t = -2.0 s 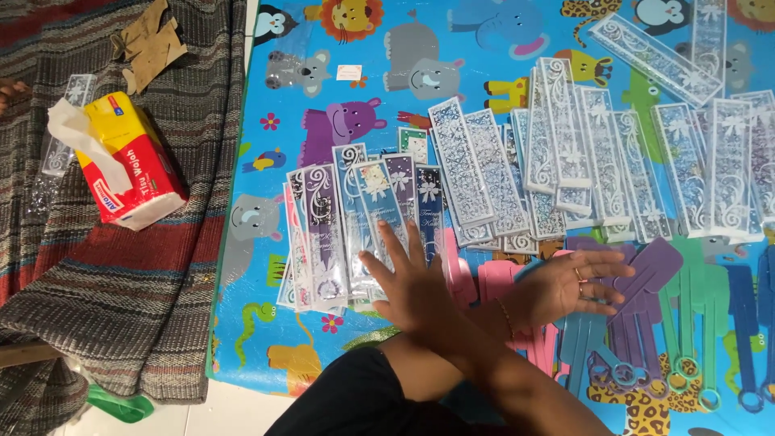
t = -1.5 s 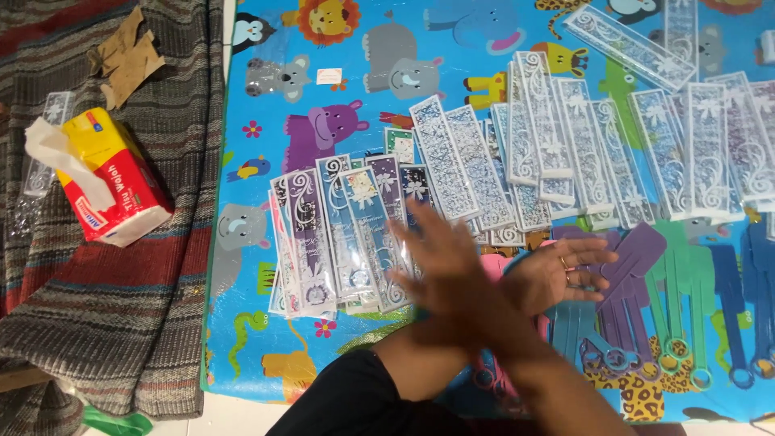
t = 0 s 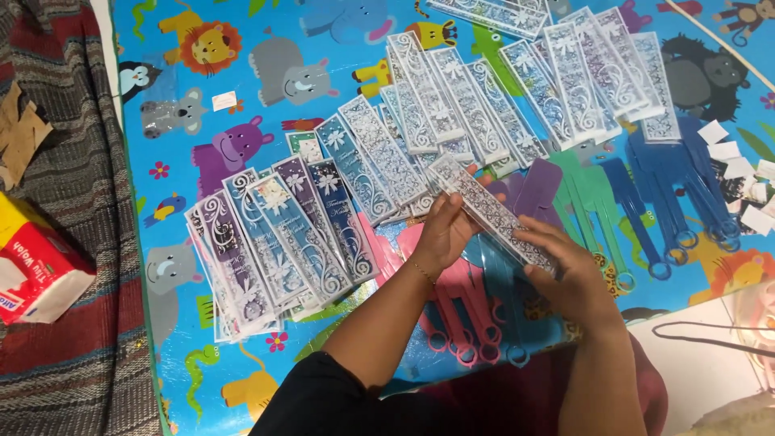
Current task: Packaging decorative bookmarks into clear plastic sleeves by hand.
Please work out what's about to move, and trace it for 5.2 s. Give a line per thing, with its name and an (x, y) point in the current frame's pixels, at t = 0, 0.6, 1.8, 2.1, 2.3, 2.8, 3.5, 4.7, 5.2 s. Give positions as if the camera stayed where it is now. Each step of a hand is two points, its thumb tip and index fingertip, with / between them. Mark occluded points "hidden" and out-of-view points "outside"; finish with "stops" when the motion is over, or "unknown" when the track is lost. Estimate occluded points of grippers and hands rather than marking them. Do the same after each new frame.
clear plastic sleeve with white ornamental print: (490, 212) (496, 214) (479, 199) (464, 186) (454, 180) (449, 177) (452, 181) (460, 186) (465, 185)
left hand: (457, 194)/(474, 167) (442, 185)/(462, 164) (430, 177)/(454, 156) (470, 208)/(485, 170) (459, 200)/(478, 168) (450, 193)/(473, 165) (451, 194)/(478, 166) (471, 212)/(488, 170) (480, 216)/(496, 176)
right hand: (529, 266)/(515, 233) (537, 261)/(521, 230) (516, 251)/(529, 210) (498, 235)/(519, 193) (483, 238)/(514, 185) (505, 233)/(513, 213) (494, 241)/(510, 217) (504, 239)/(516, 225) (511, 242)/(506, 239)

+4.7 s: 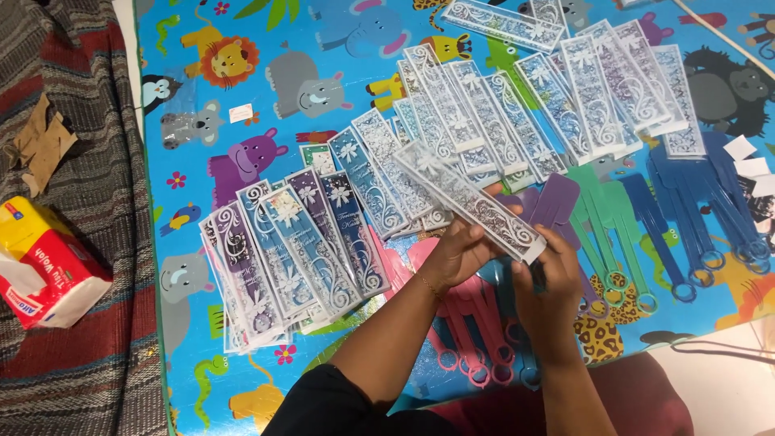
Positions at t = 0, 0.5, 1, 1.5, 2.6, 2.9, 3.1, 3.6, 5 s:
clear plastic sleeve with white ornamental print: (470, 202) (475, 201) (478, 202) (483, 206) (480, 202) (480, 206) (481, 208) (480, 210) (487, 218)
left hand: (480, 229)/(499, 186) (489, 233)/(507, 192) (486, 232)/(514, 198) (488, 236)/(521, 202) (477, 228)/(514, 208) (477, 229)/(517, 207) (477, 230)/(519, 211) (479, 235)/(519, 213) (481, 243)/(525, 227)
right hand: (514, 257)/(526, 243) (521, 261)/(516, 257) (520, 259)/(518, 263) (520, 259)/(527, 256) (509, 261)/(513, 260) (516, 265)/(513, 260) (518, 265)/(516, 261) (515, 255)/(523, 255) (526, 256)/(527, 265)

